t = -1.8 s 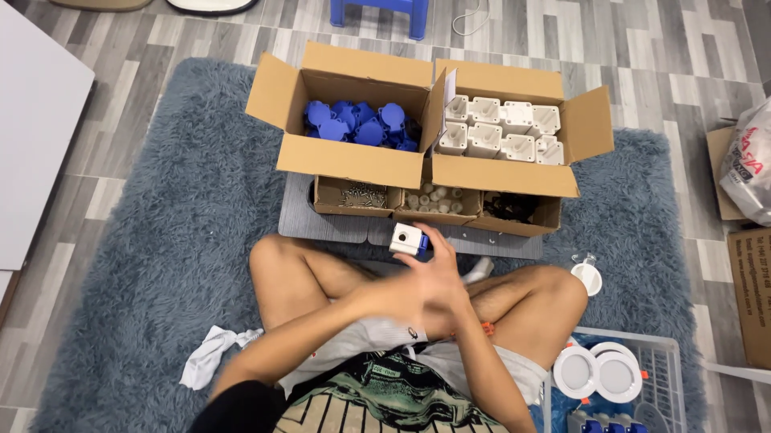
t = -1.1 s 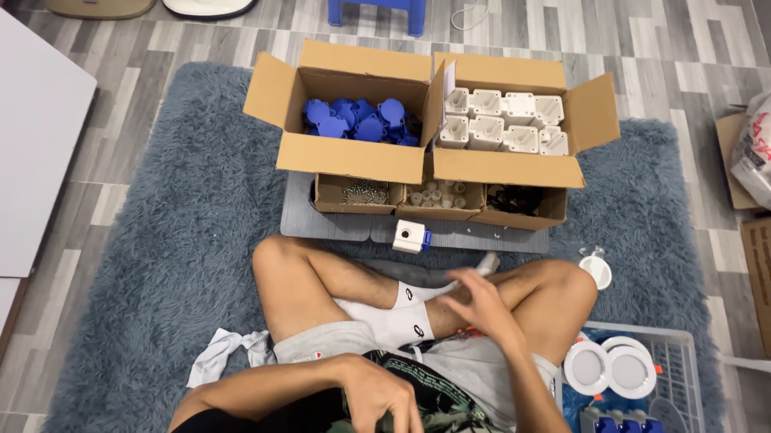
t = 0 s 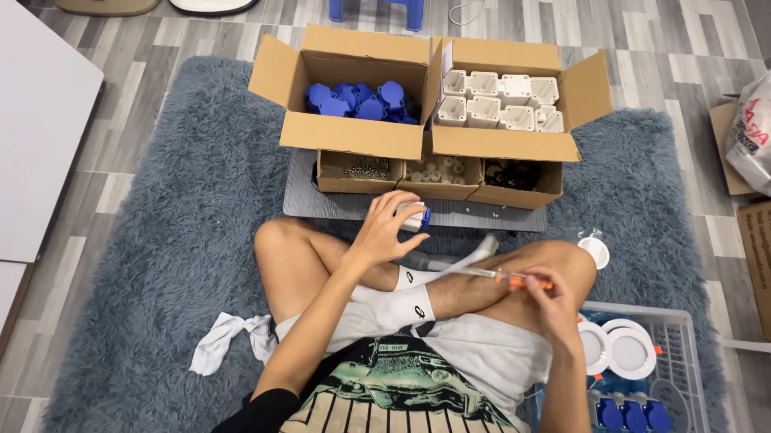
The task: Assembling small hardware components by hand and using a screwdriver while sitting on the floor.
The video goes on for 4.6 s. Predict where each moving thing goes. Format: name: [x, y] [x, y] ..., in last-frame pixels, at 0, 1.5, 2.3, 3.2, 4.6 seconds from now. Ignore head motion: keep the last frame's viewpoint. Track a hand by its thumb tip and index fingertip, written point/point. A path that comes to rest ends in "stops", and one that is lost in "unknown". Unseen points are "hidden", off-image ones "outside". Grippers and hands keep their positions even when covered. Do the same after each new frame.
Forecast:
orange-handled screwdriver: [496, 275] [483, 245] [476, 242] [478, 240] [495, 229]
right hand: [523, 276]/[522, 266] [506, 263]/[512, 249] [519, 242]/[504, 240] [512, 243]/[506, 243] [524, 249]/[523, 234]

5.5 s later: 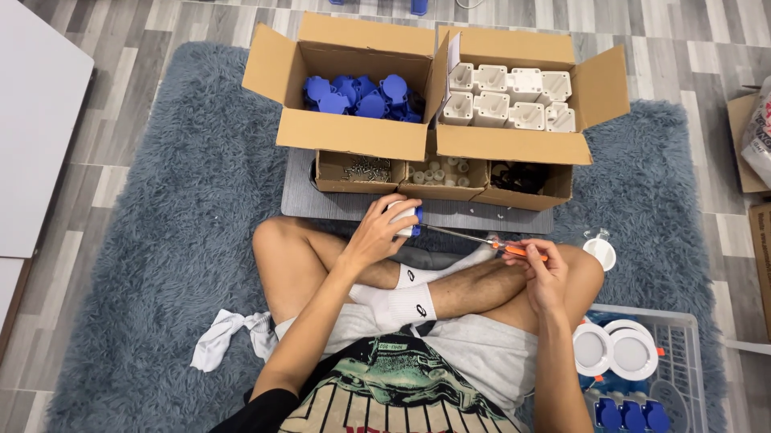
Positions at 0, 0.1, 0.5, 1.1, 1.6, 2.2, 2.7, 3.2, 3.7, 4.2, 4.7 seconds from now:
left hand: [409, 231]/[417, 222] [419, 235]/[418, 223] [419, 225]/[416, 224] [418, 225]/[417, 222] [414, 229]/[420, 219] [412, 230]/[419, 218] [415, 230]/[420, 218] [418, 229]/[421, 216] [416, 229]/[419, 217] [421, 227]/[419, 217] [417, 216]/[423, 213]
right hand: [534, 246]/[525, 240] [533, 247]/[525, 241] [529, 246]/[521, 240] [528, 245]/[517, 242] [507, 257]/[512, 243] [509, 247]/[511, 234] [511, 245]/[506, 240] [512, 246]/[513, 238] [513, 240]/[508, 236] [517, 251]/[519, 243] [525, 252]/[526, 243]

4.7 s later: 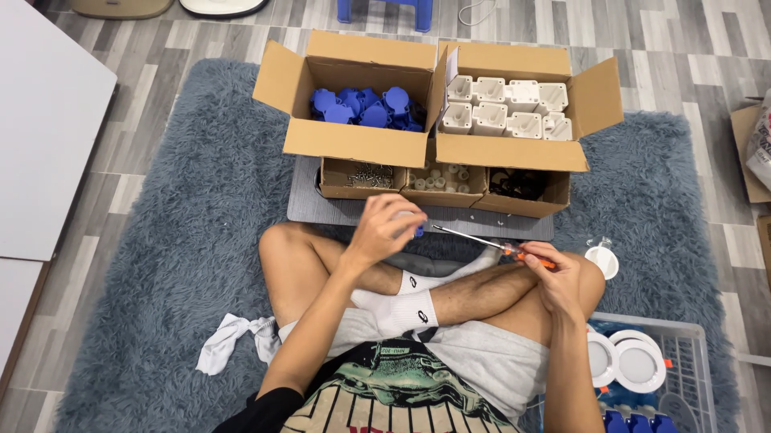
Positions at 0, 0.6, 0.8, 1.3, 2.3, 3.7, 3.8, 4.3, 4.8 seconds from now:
left hand: [417, 221]/[424, 218] [422, 234]/[415, 205] [419, 233]/[417, 202] [422, 238]/[421, 223] [419, 234]/[422, 228] [414, 237]/[420, 231] [415, 238]/[420, 231] [417, 238]/[420, 232] [423, 232]/[426, 224]
right hand: [526, 257]/[527, 249] [527, 256]/[526, 244] [526, 255]/[524, 243] [529, 253]/[523, 246] [520, 251]/[510, 252] [511, 256]/[512, 245] [513, 253]/[509, 245] [511, 263]/[514, 250] [522, 261]/[520, 253]

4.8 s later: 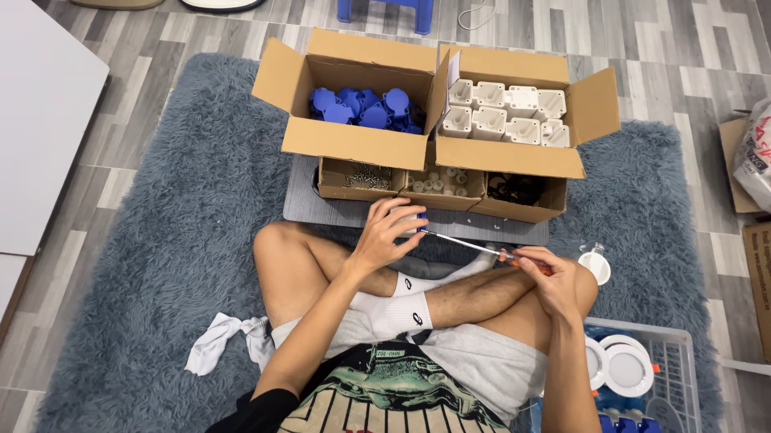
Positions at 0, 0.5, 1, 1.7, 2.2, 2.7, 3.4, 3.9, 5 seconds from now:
left hand: [423, 231]/[426, 222] [393, 190]/[392, 192] [419, 233]/[420, 203] [423, 239]/[424, 229] [424, 235]/[423, 229] [422, 237]/[426, 230] [418, 238]/[425, 233] [417, 239]/[422, 233] [419, 228]/[424, 227]
right hand: [519, 261]/[518, 254] [527, 261]/[524, 253] [529, 261]/[526, 247] [535, 255]/[527, 250] [530, 257]/[524, 251] [512, 258]/[511, 249] [513, 261]/[515, 245] [514, 257]/[510, 252] [522, 268]/[525, 258]

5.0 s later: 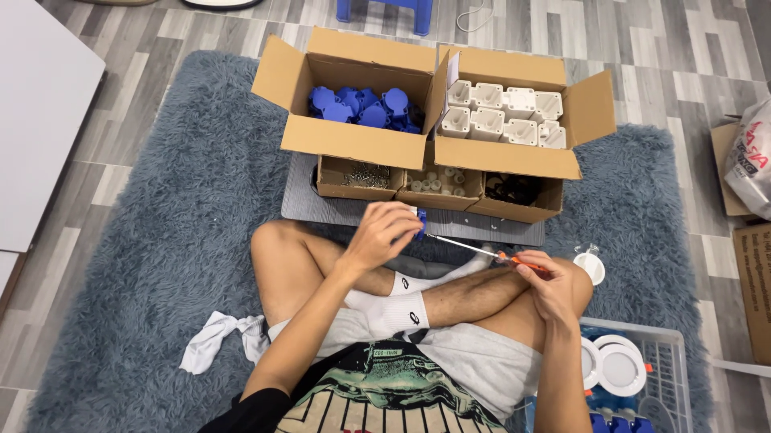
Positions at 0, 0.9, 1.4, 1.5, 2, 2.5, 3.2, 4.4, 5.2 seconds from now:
blue socket cover with black core: [422, 224] [421, 217] [414, 223] [413, 222] [413, 277] [413, 281] [377, 266] [369, 263] [368, 266]
orange-handled screwdriver: [490, 254] [435, 293] [427, 294] [427, 293] [423, 287] [423, 287] [423, 287] [452, 287] [451, 280]
left hand: [416, 228]/[421, 227] [407, 240]/[426, 222] [413, 243]/[427, 218] [412, 240]/[424, 217] [421, 295]/[422, 271] [423, 299]/[417, 277] [381, 272]/[372, 253] [377, 261]/[378, 254] [379, 263]/[379, 259]
right hand: [517, 269]/[520, 259] [427, 296]/[422, 287] [413, 304]/[412, 297] [414, 303]/[413, 296] [446, 271]/[442, 257] [448, 266]/[440, 265] [493, 245]/[491, 244] [464, 317]/[459, 302] [457, 314]/[457, 295]

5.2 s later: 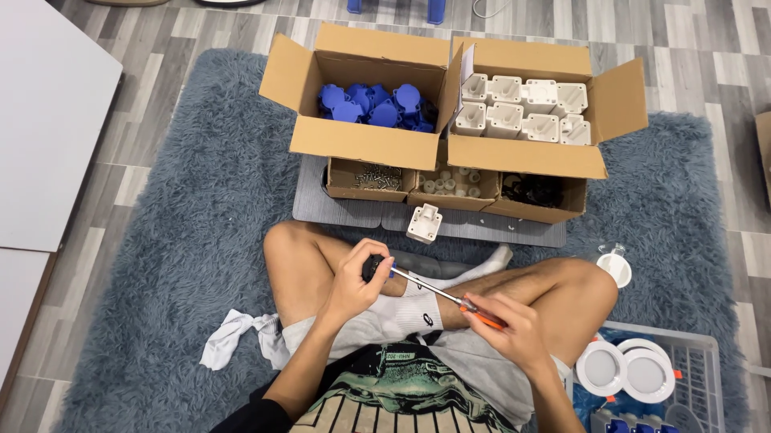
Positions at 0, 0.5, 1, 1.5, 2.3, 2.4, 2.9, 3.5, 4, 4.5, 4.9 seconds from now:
blue socket cover with black core: [377, 267] [377, 270] [374, 268] [375, 260] [377, 262] [380, 261] [371, 252] stops
orange-handled screwdriver: [453, 298] [444, 309] [438, 309] [434, 304] [436, 307] [438, 305] [439, 306] [437, 311] stops
left hand: [388, 264]/[388, 260] [390, 263]/[389, 265] [391, 262]/[386, 263] [393, 256]/[387, 256] [400, 256]/[390, 264] [401, 254]/[391, 262] [393, 246]/[386, 254] [391, 248]/[385, 251] [387, 245]/[382, 251] stops
right hand: [469, 316]/[470, 297] [462, 325]/[455, 317] [455, 328]/[449, 315] [453, 322]/[454, 306] [465, 314]/[453, 320] [463, 313]/[454, 322] [459, 312]/[448, 311] [451, 321]/[447, 306] [441, 318]/[429, 318] [443, 316]/[434, 317] [439, 316]/[435, 303]

